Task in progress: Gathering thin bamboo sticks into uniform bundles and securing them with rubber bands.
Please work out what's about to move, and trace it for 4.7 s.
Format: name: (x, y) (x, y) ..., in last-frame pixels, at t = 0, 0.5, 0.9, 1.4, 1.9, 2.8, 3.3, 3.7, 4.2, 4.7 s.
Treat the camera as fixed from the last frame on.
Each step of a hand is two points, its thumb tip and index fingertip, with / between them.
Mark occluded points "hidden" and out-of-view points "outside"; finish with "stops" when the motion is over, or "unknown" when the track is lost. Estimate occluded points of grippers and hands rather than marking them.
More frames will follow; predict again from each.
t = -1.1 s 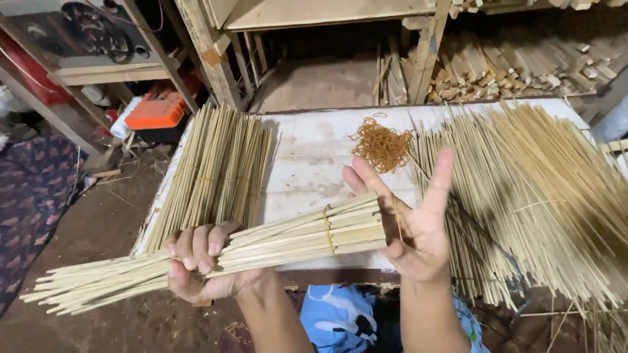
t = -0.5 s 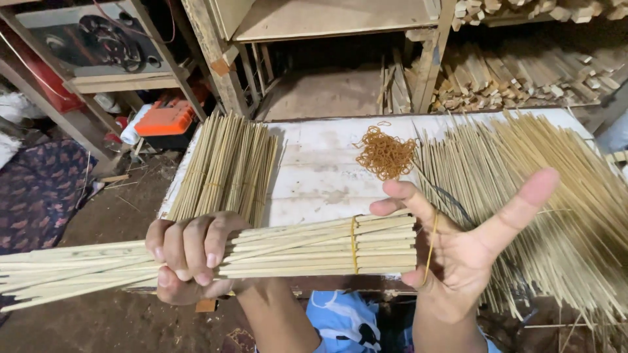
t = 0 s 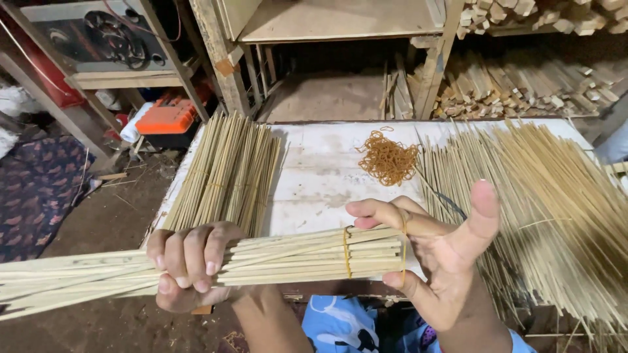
bundle of bamboo sticks: (211, 265) (210, 267) (223, 184) (238, 190) (212, 170) (253, 129) (224, 212) (217, 223) (262, 224) (321, 214)
yellow-orange rubber band: (403, 247) (358, 227) (364, 209) (351, 174) (349, 183) hidden hidden hidden hidden (385, 198)
left hand: (167, 281)/(154, 262) (221, 267)/(200, 262) (238, 173)/(225, 167) (214, 175)/(215, 183) (219, 147)/(208, 151) (318, 148)/(291, 139) (265, 201)/(254, 190) (222, 207)/(203, 197) (205, 232)/(217, 218) (231, 222)/(247, 217)
right hand: (384, 267)/(477, 184) (346, 259)/(351, 162) (368, 239)/(325, 169) (382, 216)/(370, 215) (374, 225)/(392, 170) (317, 230)/(330, 166) (338, 220)/(338, 195) (341, 221)/(341, 185) (346, 187)/(336, 181) (450, 201)/(406, 173)

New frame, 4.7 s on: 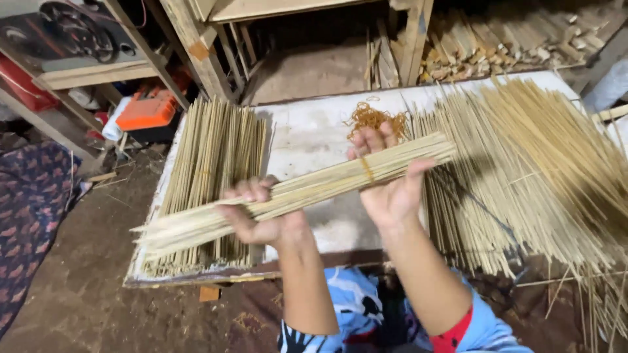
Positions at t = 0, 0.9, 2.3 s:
bundle of bamboo sticks: (304, 192) (352, 175) (285, 182)
yellow-orange rubber band: (367, 170) (394, 175) (332, 181)
left hand: (215, 208)/(230, 201) (274, 173)/(273, 176) (269, 164)/(254, 164)
right hand: (432, 167)/(388, 143) (415, 158)/(403, 150) (381, 195)/(382, 172)

